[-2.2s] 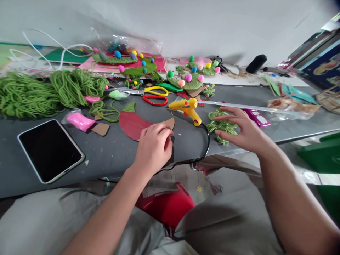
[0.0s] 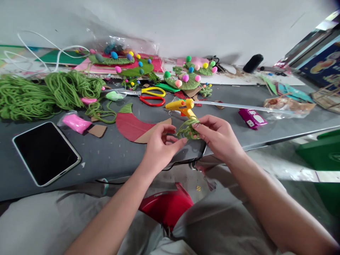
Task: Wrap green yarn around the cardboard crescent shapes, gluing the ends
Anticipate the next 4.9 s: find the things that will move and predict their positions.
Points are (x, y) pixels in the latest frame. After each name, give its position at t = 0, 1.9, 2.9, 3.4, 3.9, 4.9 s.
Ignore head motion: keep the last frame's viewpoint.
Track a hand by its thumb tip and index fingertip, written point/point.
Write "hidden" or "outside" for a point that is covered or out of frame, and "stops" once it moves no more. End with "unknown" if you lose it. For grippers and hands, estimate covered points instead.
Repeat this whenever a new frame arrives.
red and brown cardboard crescent: (134, 129) (134, 129) (134, 129) (135, 127) (134, 130) (166, 152)
small green yarn bundle: (189, 129) (214, 121) (212, 112) (214, 123) stops
left hand: (189, 139)/(176, 131) (151, 119)/(148, 119) (174, 140)/(176, 141) (141, 130)/(120, 123) (131, 117)/(123, 113) (165, 134)/(164, 128)

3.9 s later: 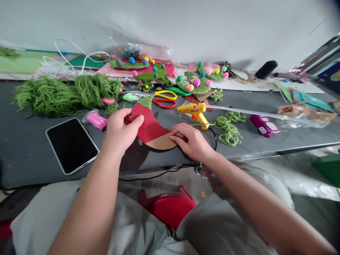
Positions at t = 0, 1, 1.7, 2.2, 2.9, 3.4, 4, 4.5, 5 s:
red and brown cardboard crescent: (150, 130) (180, 152) (181, 156) (180, 159) (176, 160) (168, 174) (155, 192) (168, 167) (170, 162)
left hand: (147, 118)/(140, 113) (180, 135)/(178, 129) (181, 136)/(178, 136) (184, 137)/(180, 139) (182, 138)/(178, 135) (185, 150)/(182, 145) (181, 162)/(177, 152) (178, 142)/(173, 138) (178, 136)/(171, 131)
right hand: (173, 137)/(171, 139) (182, 137)/(183, 142) (182, 141)/(189, 147) (182, 146)/(190, 149) (182, 150)/(185, 148) (188, 149)/(185, 150) (185, 147)/(187, 150) (181, 150)/(178, 152) (183, 145)/(181, 149)

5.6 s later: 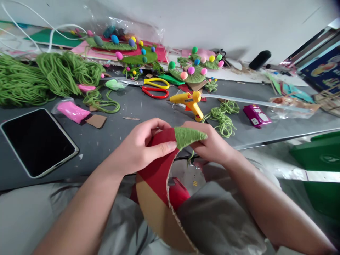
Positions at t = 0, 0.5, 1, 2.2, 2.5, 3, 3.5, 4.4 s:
red and brown cardboard crescent: (155, 177) (151, 186) (156, 166) (148, 179) (141, 184) (153, 157) (155, 149) (140, 156)
left hand: (180, 144)/(172, 134) (173, 151)/(169, 148) (167, 134)/(161, 128) (175, 144)/(180, 140) (168, 144)/(170, 138) (161, 125)/(159, 123) (160, 117)/(156, 116) (158, 113)/(148, 119)
right hand: (186, 139)/(178, 141) (179, 133)/(179, 136) (177, 145)/(174, 148) (178, 135)/(175, 137) (177, 133)/(175, 136) (171, 136)/(165, 139) (174, 134)/(168, 138) (183, 140)/(184, 142)

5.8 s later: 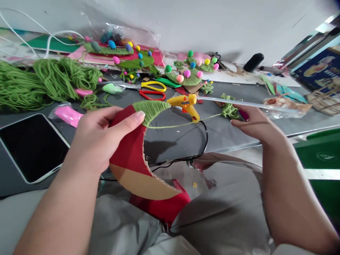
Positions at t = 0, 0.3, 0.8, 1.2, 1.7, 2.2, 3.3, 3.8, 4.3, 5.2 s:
red and brown cardboard crescent: (131, 156) (145, 160) (156, 161) (163, 165) (153, 172) (149, 178) (157, 152) (158, 154) (151, 171) (135, 101)
small green yarn bundle: (229, 109) (228, 108) (226, 109) (227, 109) (230, 109) (229, 110) (223, 114) (224, 113) (225, 113) (227, 113)
left hand: (146, 114)/(136, 116) (163, 123)/(153, 129) (166, 128)/(163, 127) (171, 130)/(167, 124) (176, 138)/(174, 138) (169, 142)/(165, 143) (158, 124)/(151, 123) (159, 121)/(156, 126) (169, 132)/(168, 139) (169, 128)/(165, 122)
right hand: (232, 122)/(231, 109) (199, 138)/(196, 130) (173, 139)/(173, 146) (178, 138)/(177, 142) (183, 145)/(184, 150) (185, 136)/(181, 138) (177, 138)/(175, 138) (178, 136)/(175, 138) (179, 132)/(176, 123) (182, 122)/(187, 132)

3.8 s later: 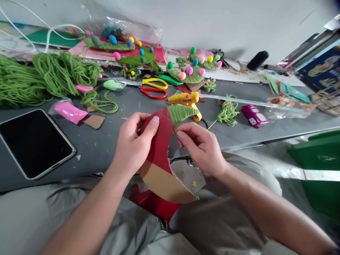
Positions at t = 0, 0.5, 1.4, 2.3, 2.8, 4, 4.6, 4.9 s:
red and brown cardboard crescent: (158, 152) (151, 169) (136, 97) (132, 101) (148, 112) (142, 104) (135, 104) (146, 109)
small green yarn bundle: (228, 111) (229, 111) (231, 111) (230, 111) (228, 112) (220, 117) (218, 120) (218, 119)
left hand: (161, 118)/(157, 123) (171, 130)/(169, 137) (170, 126)/(166, 119) (156, 113)/(154, 108) (160, 121)/(155, 114) (162, 120)/(149, 111) (154, 113)/(145, 109) (159, 119)/(153, 113)
right hand: (180, 134)/(176, 136) (181, 129)/(177, 120) (184, 119)/(188, 130) (184, 122)/(183, 131) (187, 133)/(178, 135) (183, 136)/(179, 141) (179, 135)/(181, 146) (185, 137)/(181, 143)

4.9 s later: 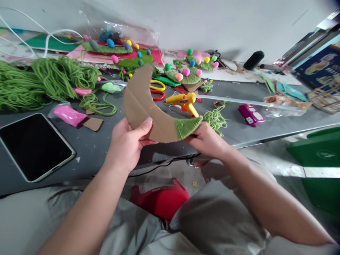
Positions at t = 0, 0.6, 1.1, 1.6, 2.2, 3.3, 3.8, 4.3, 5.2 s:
red and brown cardboard crescent: (143, 110) (160, 122) (128, 100) (130, 105) (159, 121) (127, 101) (152, 114) (150, 115) (133, 103)
left hand: (156, 120)/(151, 115) (169, 131)/(164, 126) (151, 116)/(140, 106) (148, 114)/(141, 110) (168, 131)/(163, 123) (147, 112)/(140, 108) (163, 128)/(159, 120) (163, 128)/(155, 118) (151, 115)/(144, 111)
right hand: (182, 137)/(179, 143) (183, 132)/(180, 137) (175, 139)/(174, 145) (177, 134)/(175, 140) (181, 131)/(175, 133) (175, 132)/(176, 140) (182, 129)/(172, 126) (181, 131)/(179, 136) (179, 136)/(179, 145)

